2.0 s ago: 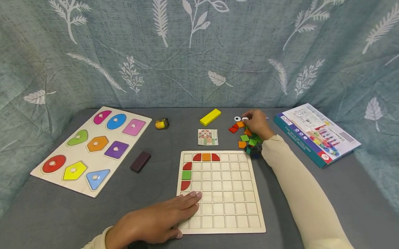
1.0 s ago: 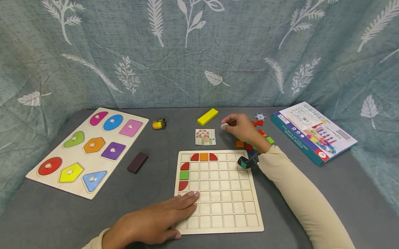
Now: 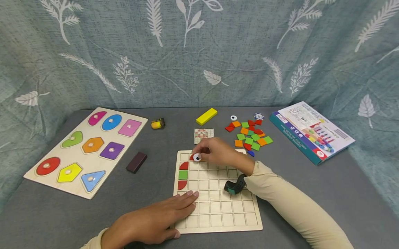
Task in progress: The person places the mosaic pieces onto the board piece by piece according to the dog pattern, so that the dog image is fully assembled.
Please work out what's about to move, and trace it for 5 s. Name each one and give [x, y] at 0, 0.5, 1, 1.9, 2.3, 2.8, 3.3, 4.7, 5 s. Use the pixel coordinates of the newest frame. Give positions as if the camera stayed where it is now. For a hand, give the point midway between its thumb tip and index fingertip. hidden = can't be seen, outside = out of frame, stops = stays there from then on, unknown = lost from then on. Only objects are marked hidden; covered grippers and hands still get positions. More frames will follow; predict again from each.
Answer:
white round eye piece: [197, 158] [194, 166] stops
right hand: [188, 154] [185, 162] [184, 162] [201, 142] [217, 131] [235, 125] [228, 124] [223, 128] [222, 126]

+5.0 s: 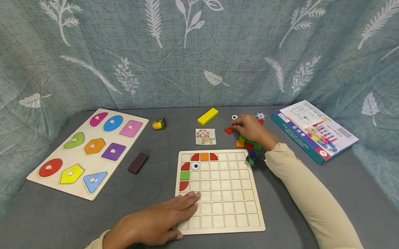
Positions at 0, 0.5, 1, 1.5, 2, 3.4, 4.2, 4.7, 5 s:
red triangle piece: [232, 129] [227, 132] [220, 144] [204, 160] [205, 167] stops
white round eye piece: [235, 117] [235, 117] [235, 117] [235, 117] [235, 117] [235, 117] [235, 118] [234, 120] [229, 124]
right hand: [223, 126] [218, 132] [210, 143] [197, 159] [197, 164] [219, 130] [226, 116] [224, 120] [220, 123]

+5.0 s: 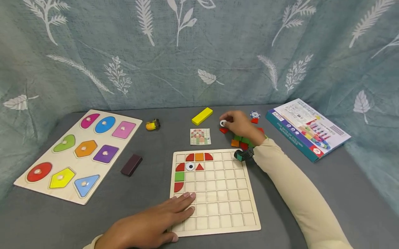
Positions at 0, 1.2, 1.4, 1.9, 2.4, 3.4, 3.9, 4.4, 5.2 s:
white round eye piece: [223, 123] [211, 162] [209, 164] stops
red quarter-circle piece: [223, 130] [223, 130] [223, 130] [223, 130] [223, 130] [223, 129] [223, 131] [221, 134] [198, 159]
right hand: [215, 123] [201, 160] [200, 161] [200, 163] [211, 142] [214, 129] [213, 133] [211, 134] [190, 157]

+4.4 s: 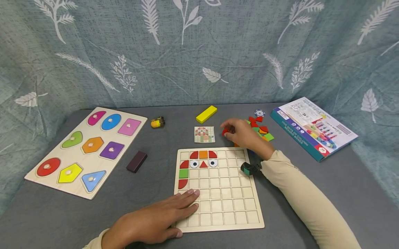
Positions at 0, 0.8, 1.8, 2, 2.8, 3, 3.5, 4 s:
red quarter-circle piece: [225, 132] [202, 156] [194, 174] stops
right hand: [215, 132] [194, 154] [186, 170] [186, 171] [208, 141] [221, 134] [249, 125] [254, 128]

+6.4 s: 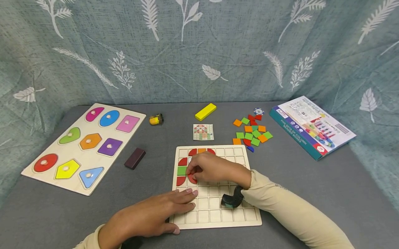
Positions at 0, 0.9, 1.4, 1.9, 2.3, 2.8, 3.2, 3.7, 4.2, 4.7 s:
orange square piece: [237, 141] [237, 141] [236, 142] [235, 142] [233, 142] [230, 146] [215, 159] [204, 177] [202, 182] [203, 185]
right hand: [184, 174] [202, 156] [222, 140] [223, 140] [224, 140] [219, 142] [205, 156] [195, 172] [193, 177] [192, 178]

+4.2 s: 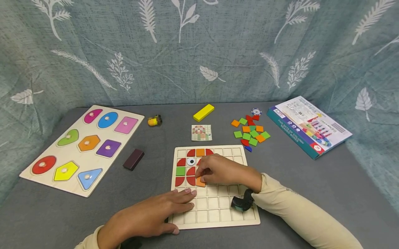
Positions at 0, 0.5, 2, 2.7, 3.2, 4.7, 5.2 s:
red quarter-circle piece: [245, 142] [245, 142] hidden [244, 142] [246, 142] [230, 147] [213, 163]
right hand: [192, 177] [190, 178] [218, 148] [236, 140] [236, 142] [221, 147] [205, 160]

